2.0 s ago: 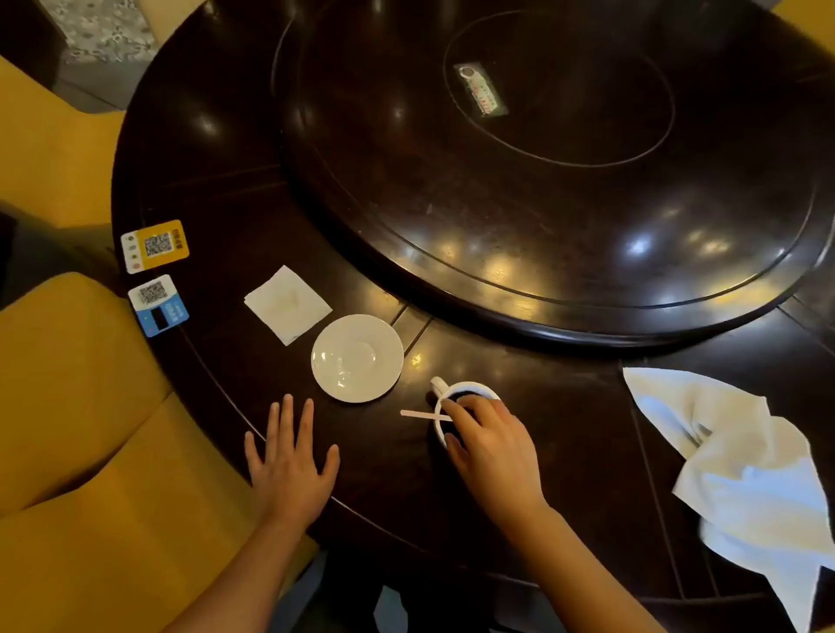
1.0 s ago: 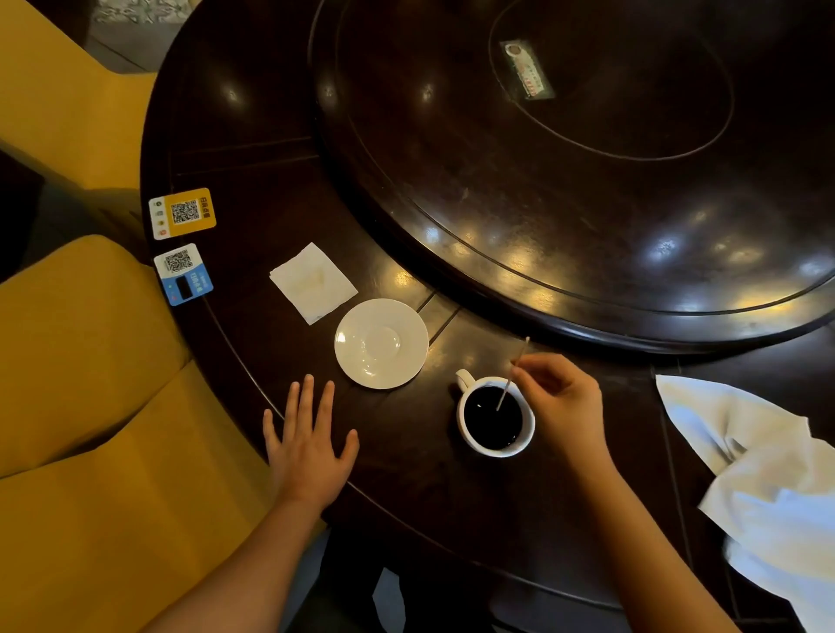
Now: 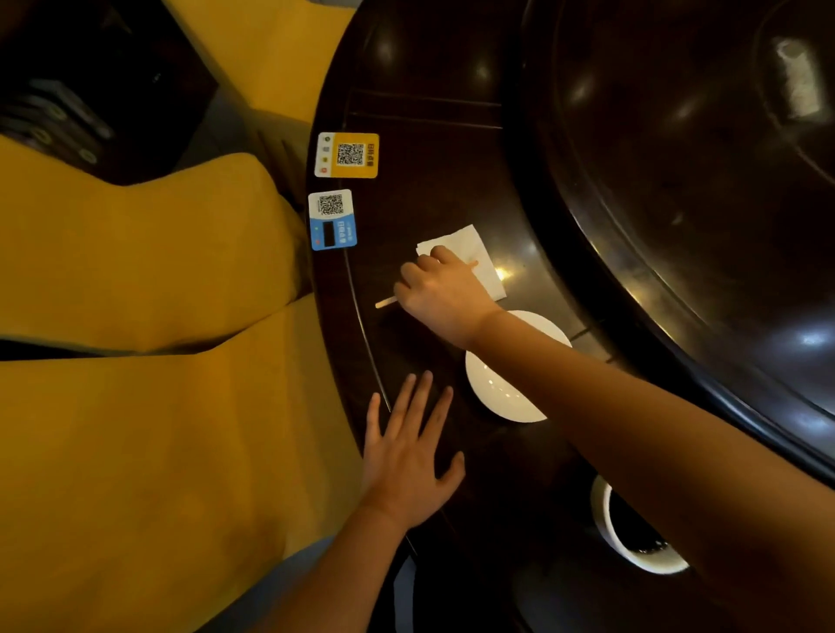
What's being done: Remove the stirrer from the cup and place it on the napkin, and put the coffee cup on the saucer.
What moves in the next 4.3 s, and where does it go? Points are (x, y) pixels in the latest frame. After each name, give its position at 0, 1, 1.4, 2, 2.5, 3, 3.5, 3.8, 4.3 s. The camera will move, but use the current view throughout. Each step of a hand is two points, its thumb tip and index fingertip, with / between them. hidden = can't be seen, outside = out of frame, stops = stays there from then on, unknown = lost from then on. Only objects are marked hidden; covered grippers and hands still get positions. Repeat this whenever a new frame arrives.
white coffee cup: (637, 529) (637, 529) (637, 529) (650, 510) (579, 387) (529, 356) (530, 356) (532, 357) (544, 369)
right hand: (420, 306)/(415, 294) (415, 318)/(423, 302) (564, 479)/(601, 424) (597, 525)/(658, 453) (529, 403)/(586, 323) (489, 377)/(533, 305) (492, 380)/(536, 308) (494, 379)/(539, 309) (537, 392)/(576, 333)

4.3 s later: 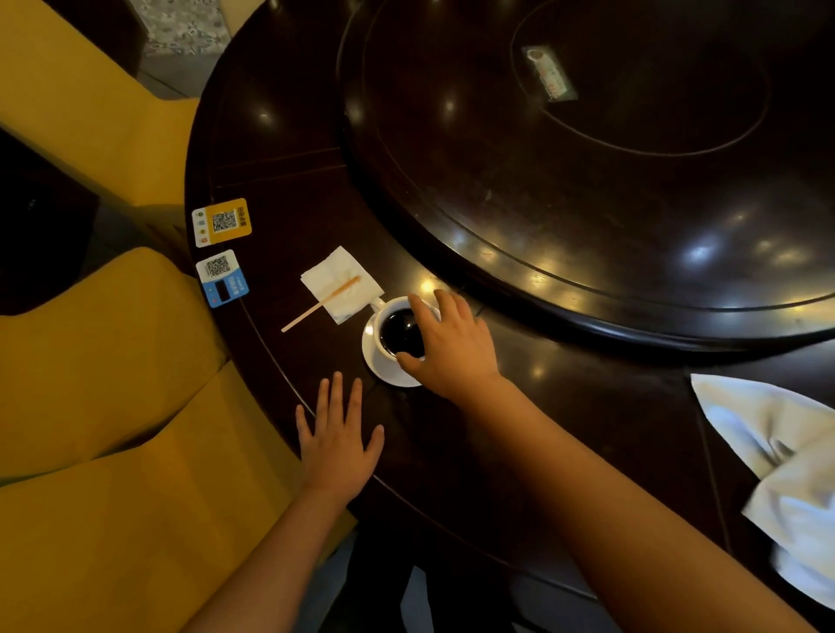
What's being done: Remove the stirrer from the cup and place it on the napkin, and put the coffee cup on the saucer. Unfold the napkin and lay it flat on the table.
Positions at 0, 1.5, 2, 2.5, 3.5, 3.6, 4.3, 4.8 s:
white cloth napkin: (787, 470) (818, 496) (822, 492) (635, 409) (663, 299) (629, 317) (611, 380) (608, 426)
left hand: (378, 422)/(353, 383) (795, 503)/(800, 493) (794, 369)/(790, 380) (652, 304)/(658, 326) (544, 335)/(529, 327) (524, 375)/(514, 371) (479, 451)/(470, 442) (467, 544)/(463, 524)
right hand: (406, 352)/(422, 300) (825, 536)/(816, 542) outside outside (826, 442)/(810, 427) (750, 474)/(745, 464) (732, 570)/(714, 561) outside/(708, 631)

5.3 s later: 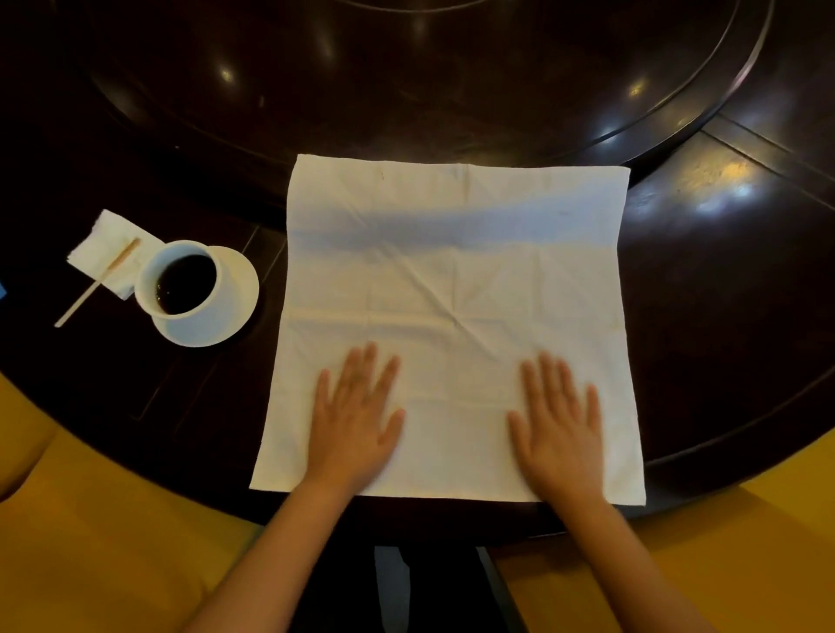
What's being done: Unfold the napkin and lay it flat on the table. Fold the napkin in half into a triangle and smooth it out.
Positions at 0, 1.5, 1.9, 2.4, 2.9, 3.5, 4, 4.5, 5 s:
white cloth napkin: (455, 324) (452, 357) (448, 358) (453, 358) (403, 321) (386, 299) (381, 295) (436, 356) (446, 399)
left hand: (397, 410)/(388, 356) (438, 393)/(422, 335) (523, 463)/(518, 406) (515, 416)/(513, 401) (325, 252)/(327, 247) (294, 217)/(294, 215) (435, 358)/(408, 315) (435, 431)/(439, 372) (433, 459)/(433, 405)
right hand: (515, 408)/(532, 361) (554, 485)/(536, 408) (633, 552)/(596, 511) (531, 386)/(525, 379) (400, 221)/(400, 218) (351, 181)/(362, 177) (446, 323)/(434, 279) (476, 410)/(490, 360) (467, 463)/(493, 408)

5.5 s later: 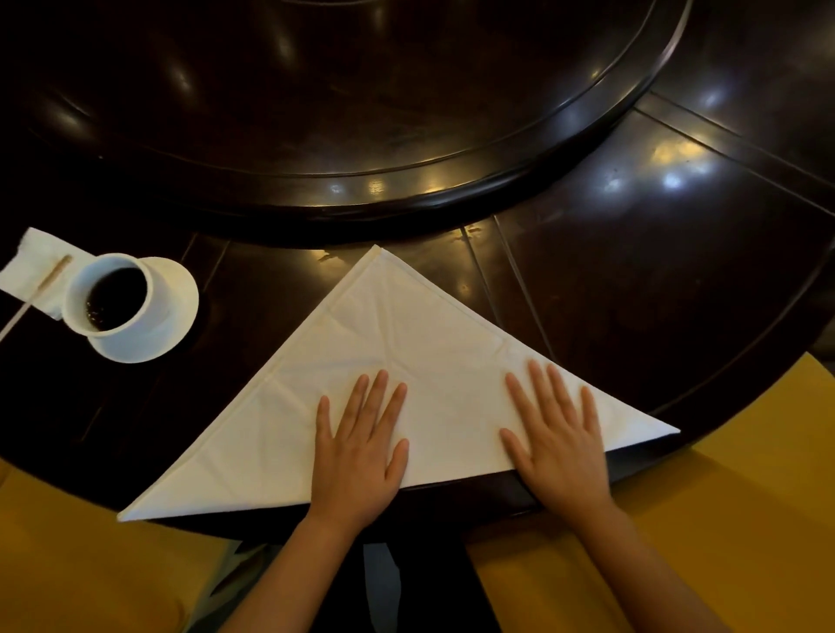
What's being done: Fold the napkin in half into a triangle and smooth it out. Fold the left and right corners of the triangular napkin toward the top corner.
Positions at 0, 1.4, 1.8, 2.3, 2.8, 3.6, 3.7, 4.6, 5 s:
white cloth napkin: (398, 392) (387, 396) (386, 393) (389, 391) (377, 400) (359, 401) (357, 389) (358, 379) (360, 383)
left hand: (408, 432)/(394, 384) (367, 413)/(328, 363) (392, 418)/(352, 363) (389, 418)/(352, 362) (391, 421)/(352, 366) (424, 420)/(397, 368) (418, 420)/(393, 366) (415, 417)/(398, 371) (419, 446)/(405, 389)
right hand: (508, 423)/(519, 371) (364, 386)/(357, 344) (360, 304)/(358, 256) (518, 398)/(523, 357) (617, 425)/(628, 413) (485, 344)/(474, 347) (443, 297)/(439, 299) (384, 289)/(378, 253) (367, 296)/(367, 246)

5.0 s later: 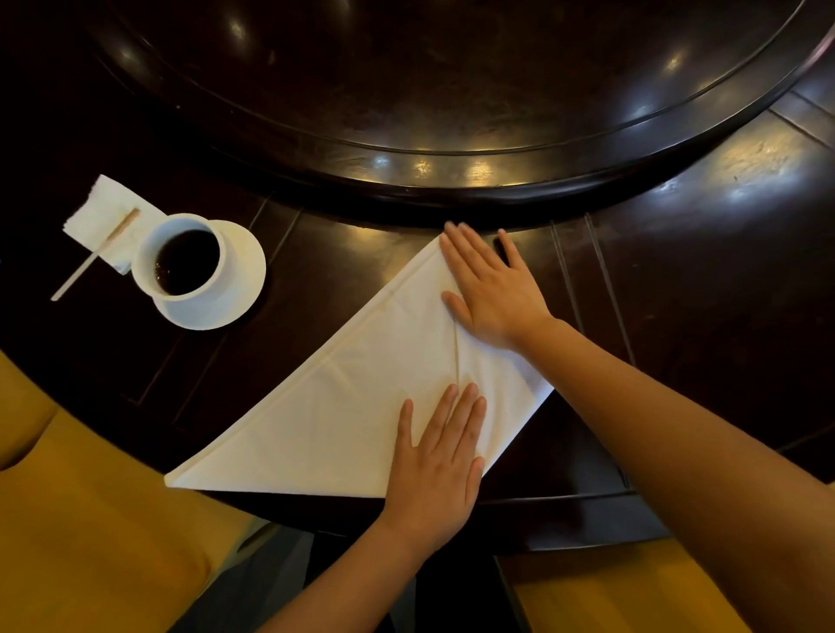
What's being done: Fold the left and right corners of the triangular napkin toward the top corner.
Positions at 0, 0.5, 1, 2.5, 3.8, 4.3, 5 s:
white cloth napkin: (424, 381) (425, 379) (421, 378) (415, 382) (455, 366) stops
left hand: (480, 458)/(471, 394) (478, 459)/(459, 394) (456, 473)/(453, 407) (183, 426)/(170, 414) (426, 354)/(416, 307) (438, 392)/(459, 334) (431, 354)/(416, 297)
right hand: (442, 289)/(446, 234) (482, 429)/(475, 369) (477, 393)/(485, 329) (392, 410)/(402, 356) (430, 294)/(416, 252) (443, 295)/(422, 254) (439, 298)/(420, 255)

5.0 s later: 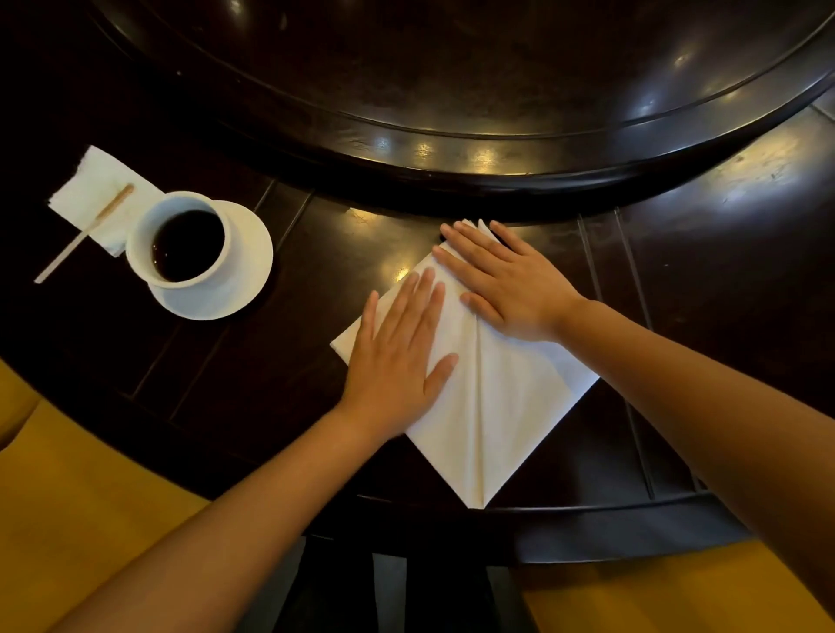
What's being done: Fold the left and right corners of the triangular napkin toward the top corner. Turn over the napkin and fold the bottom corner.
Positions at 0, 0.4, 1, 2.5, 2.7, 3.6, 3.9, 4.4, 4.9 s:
white cloth napkin: (475, 363) (472, 363) (476, 366) (481, 354) (477, 351) (475, 353) (475, 352) (479, 352) (482, 345)
left hand: (450, 353)/(434, 291) (403, 354)/(371, 292) (402, 299)/(393, 290) (467, 343)/(458, 278) (465, 341)/(459, 288) (484, 451)/(514, 393) (475, 501)/(514, 433) (492, 494)/(500, 444) (496, 458)/(497, 436)
right hand: (458, 293)/(438, 246) (461, 289)/(451, 232) (530, 303)/(548, 290) (485, 337)/(493, 284) (476, 335)/(482, 287) (471, 280)/(452, 232) (471, 278)/(454, 230) (480, 336)/(466, 288) (498, 468)/(502, 448)

